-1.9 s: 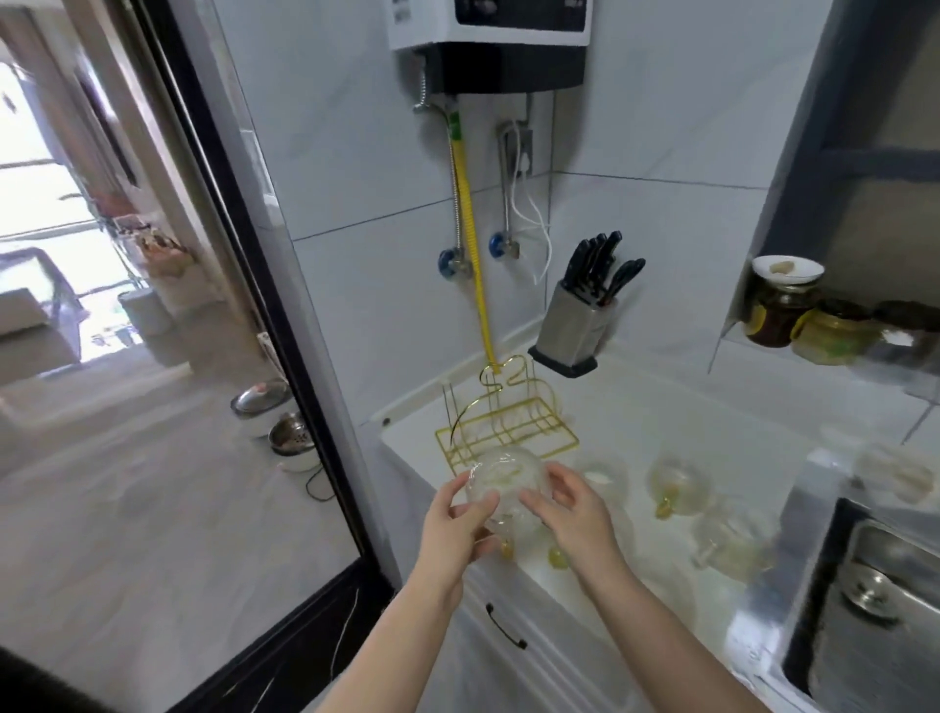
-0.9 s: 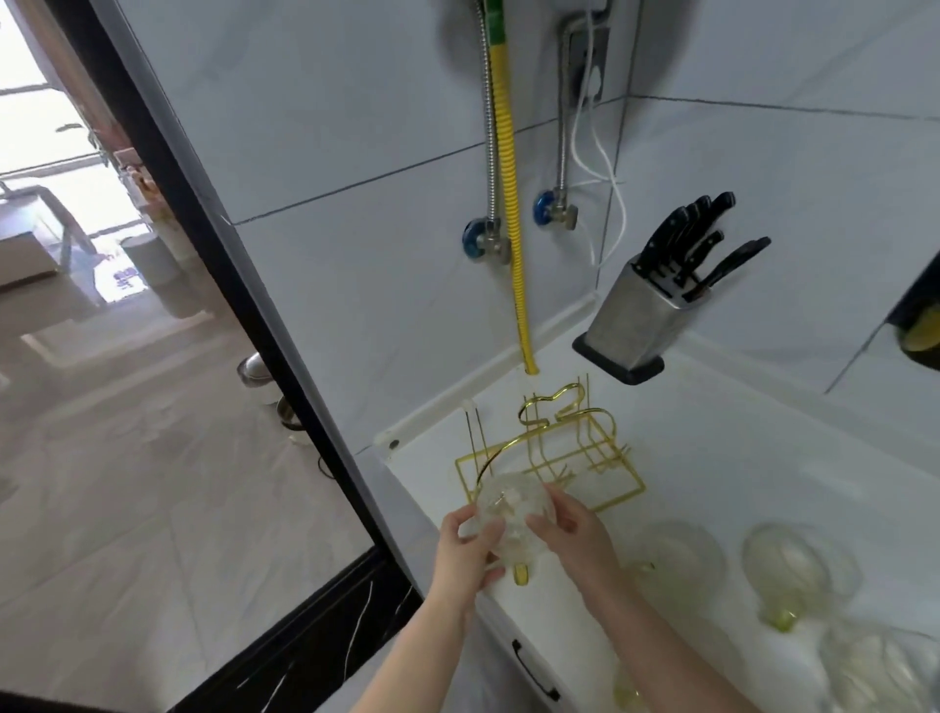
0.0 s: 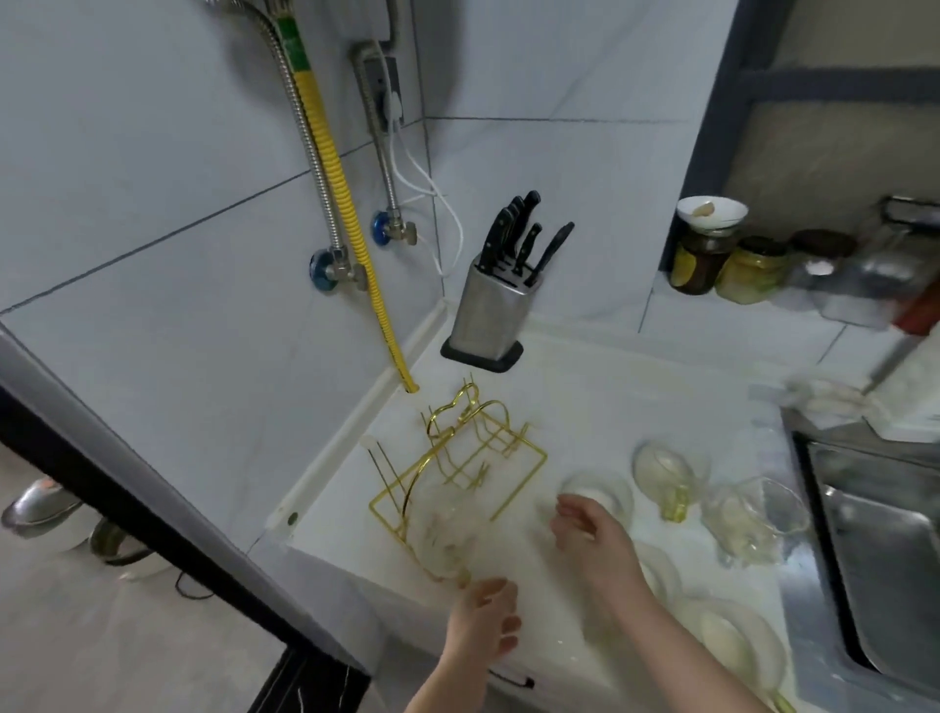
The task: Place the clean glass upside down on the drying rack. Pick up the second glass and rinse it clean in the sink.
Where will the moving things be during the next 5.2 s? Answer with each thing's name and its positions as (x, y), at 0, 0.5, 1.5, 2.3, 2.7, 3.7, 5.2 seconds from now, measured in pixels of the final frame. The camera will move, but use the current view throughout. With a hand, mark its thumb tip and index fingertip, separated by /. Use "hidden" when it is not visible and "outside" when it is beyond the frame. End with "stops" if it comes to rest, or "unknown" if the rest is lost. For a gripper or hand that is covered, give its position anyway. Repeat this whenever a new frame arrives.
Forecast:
glass mug with yellow handle: (596, 500) (594, 507) (697, 480) outside outside outside outside
left hand: (514, 585)/(508, 587) (583, 529)/(570, 518) (666, 484)/(668, 485) outside outside outside outside
right hand: (556, 522)/(553, 501) (615, 517)/(637, 482) (722, 516)/(763, 459) outside outside outside outside

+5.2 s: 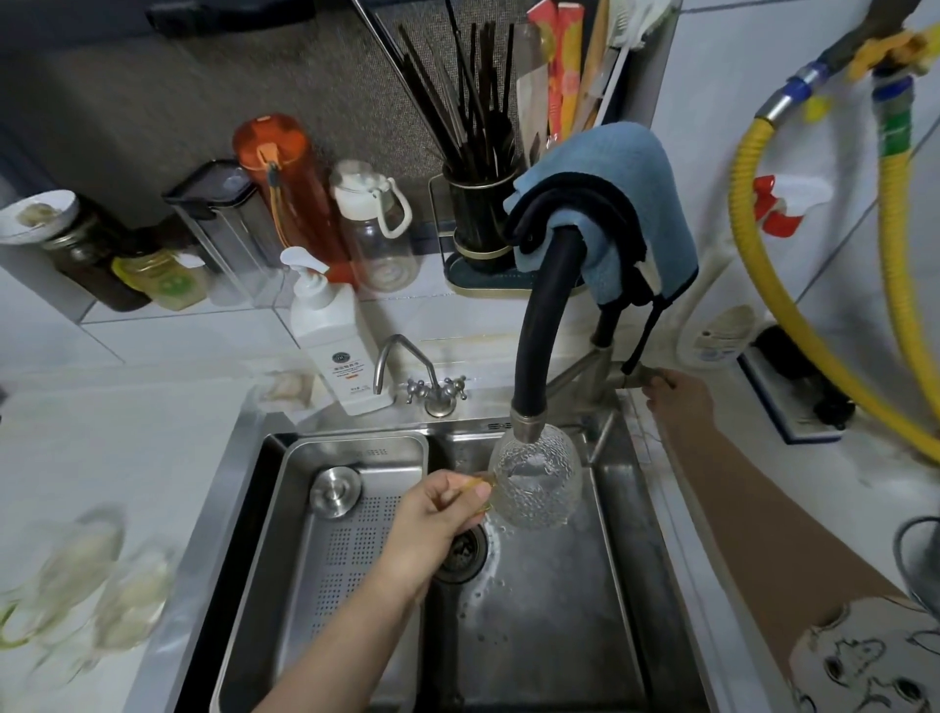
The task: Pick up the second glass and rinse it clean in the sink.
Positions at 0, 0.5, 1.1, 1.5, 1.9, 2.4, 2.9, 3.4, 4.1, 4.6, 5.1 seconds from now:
glass mug with yellow handle: (533, 476) (530, 480) (523, 490) (525, 489) (535, 492) (522, 523) (493, 515) (515, 487) (498, 513) (529, 505) (489, 477)
left hand: (483, 489)/(486, 490) (479, 491)/(482, 493) (475, 501)/(478, 504) (504, 501)/(498, 465) (509, 506)/(506, 467) (497, 528)/(495, 490) (472, 523)/(466, 487) (494, 499)/(487, 457) (498, 527)/(474, 465) (520, 490)/(510, 462) (473, 473)/(466, 452)
right hand: (650, 378)/(641, 385) (654, 377)/(647, 381) (517, 524)/(542, 463) (508, 517)/(538, 467) (530, 508)/(544, 479) (525, 541)/(536, 509) (487, 537)/(506, 495) (509, 507)/(526, 467) (505, 490)/(506, 476) (538, 500)/(555, 462) (471, 470)/(483, 453)

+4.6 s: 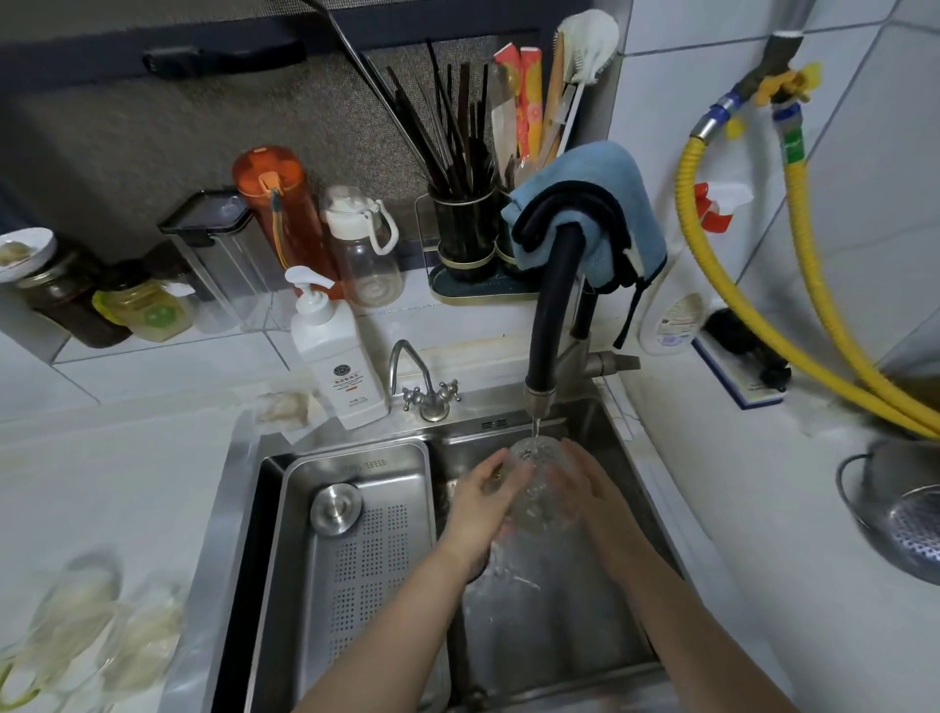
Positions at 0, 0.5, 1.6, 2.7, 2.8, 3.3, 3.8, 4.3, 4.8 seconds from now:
glass mug with yellow handle: (539, 481) (502, 458) (506, 475) (520, 467) (511, 457) (505, 458) (509, 455) stops
left hand: (532, 466)/(516, 446) (489, 455)/(476, 441) (537, 439)/(472, 419) (512, 412)/(521, 413) (505, 405)/(515, 419) (496, 417)/(498, 426) (506, 432)/(498, 429) (498, 420)/(522, 436) (511, 417)/(506, 419)
right hand: (548, 474)/(556, 441) (488, 452)/(495, 436) (533, 439)/(531, 427) (515, 434)/(492, 425) (507, 456)/(491, 441) (517, 433)/(500, 447) (509, 426)/(493, 441) (508, 456)/(494, 444) (511, 432)/(500, 444)

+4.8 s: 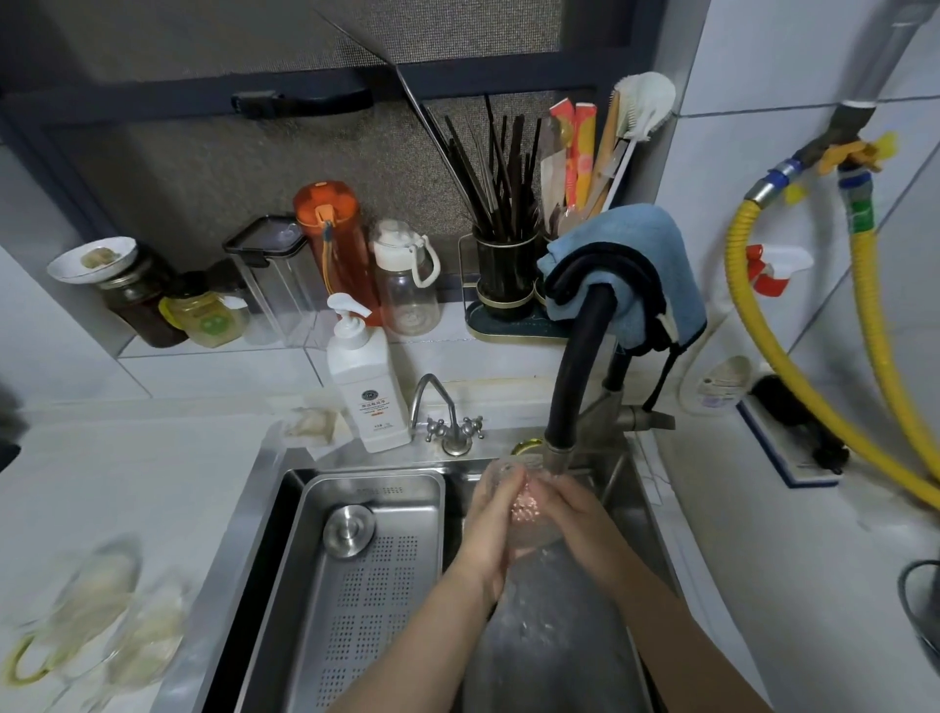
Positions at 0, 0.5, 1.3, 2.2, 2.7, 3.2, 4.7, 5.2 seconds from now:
left hand: (528, 467)/(525, 466) (515, 467)/(524, 478) (520, 458)/(541, 494) (544, 476)/(529, 464) (527, 465)/(509, 449) (516, 474)/(505, 453) (509, 468)/(527, 487) (506, 467)/(512, 483)
right hand: (527, 483)/(514, 493) (520, 503)/(521, 536) (512, 506)/(521, 545) (552, 471)/(537, 484) (532, 499)/(517, 499) (527, 479)/(528, 506) (501, 505)/(496, 505) (525, 529)/(535, 492)

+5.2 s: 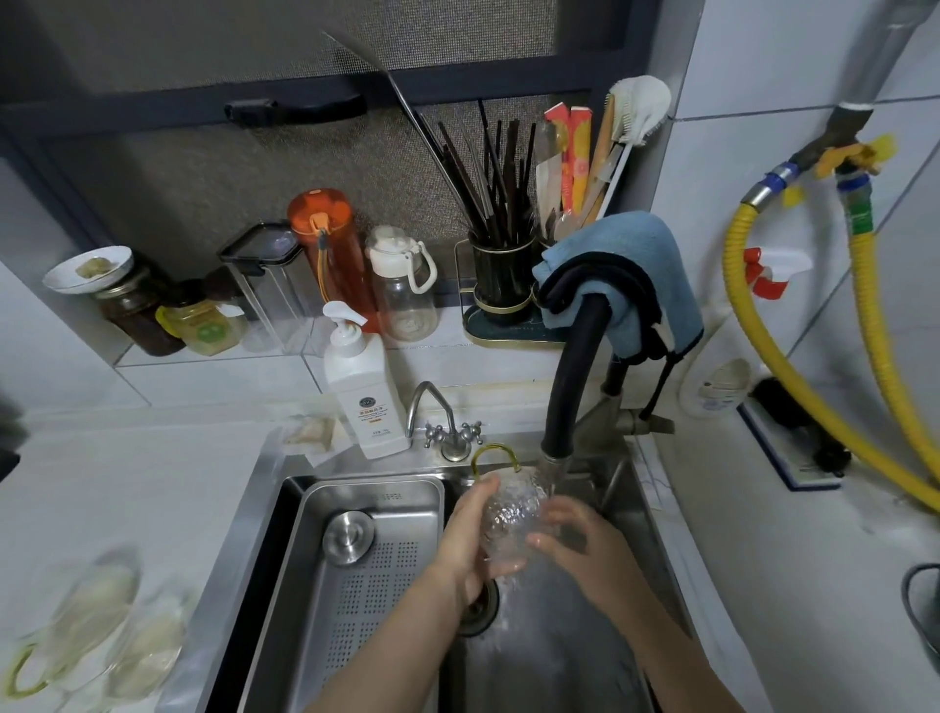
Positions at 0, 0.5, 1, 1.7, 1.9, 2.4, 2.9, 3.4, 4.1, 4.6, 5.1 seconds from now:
glass mug with yellow handle: (515, 515) (544, 530) (528, 563) (524, 579) (526, 559) (534, 538) (528, 537) (525, 544) (515, 515) (565, 519) (572, 509)
left hand: (504, 475)/(511, 490) (519, 508)/(520, 505) (508, 536)/(499, 546) (511, 526)/(490, 543) (515, 541)/(485, 521) (516, 574)/(497, 501) (511, 571)/(494, 506) (514, 573)/(498, 512) (498, 496)/(496, 487) (561, 496)/(550, 490) (554, 483)/(549, 485)
right hand: (524, 538)/(533, 500) (539, 537)/(578, 487) (525, 547)/(525, 535) (542, 545)/(548, 579) (534, 559)/(534, 542) (535, 590)/(547, 524) (535, 583)/(543, 517) (531, 582)/(538, 526) (514, 498)/(521, 480) (573, 507)/(583, 470) (637, 442)/(661, 421)

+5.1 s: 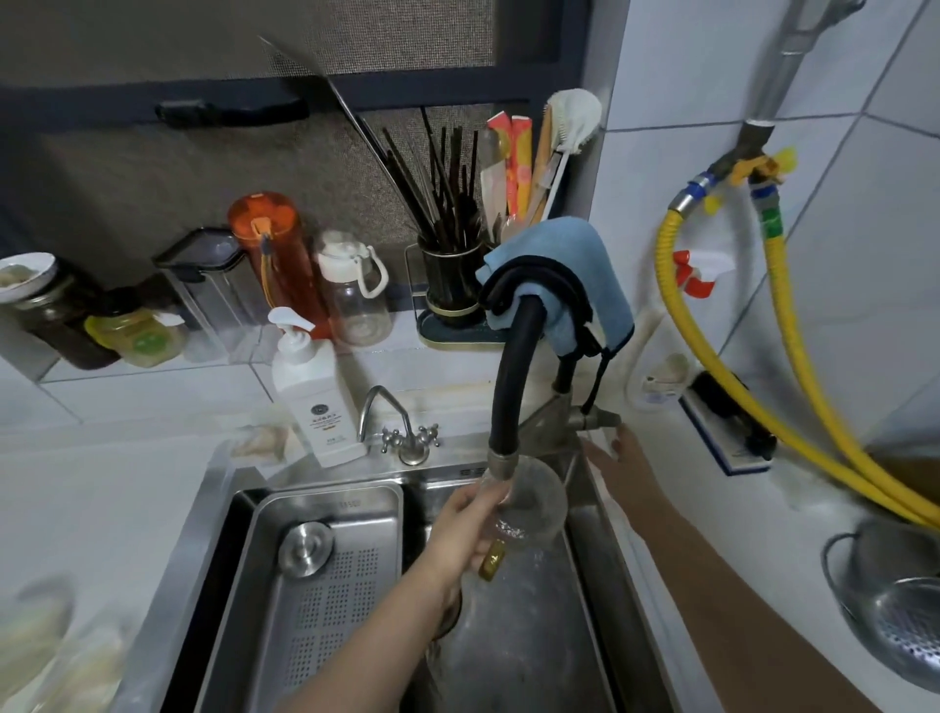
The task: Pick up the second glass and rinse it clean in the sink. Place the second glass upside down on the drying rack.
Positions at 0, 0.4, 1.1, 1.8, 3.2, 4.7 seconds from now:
glass mug with yellow handle: (524, 504) (517, 505) (463, 571) (465, 604) outside outside
left hand: (506, 480)/(502, 483) (500, 482)/(495, 486) (451, 547)/(451, 552) (448, 580)/(455, 573) outside outside
right hand: (585, 436)/(607, 416) (581, 437)/(592, 413) (469, 566)/(477, 555) (469, 599)/(486, 576) outside outside

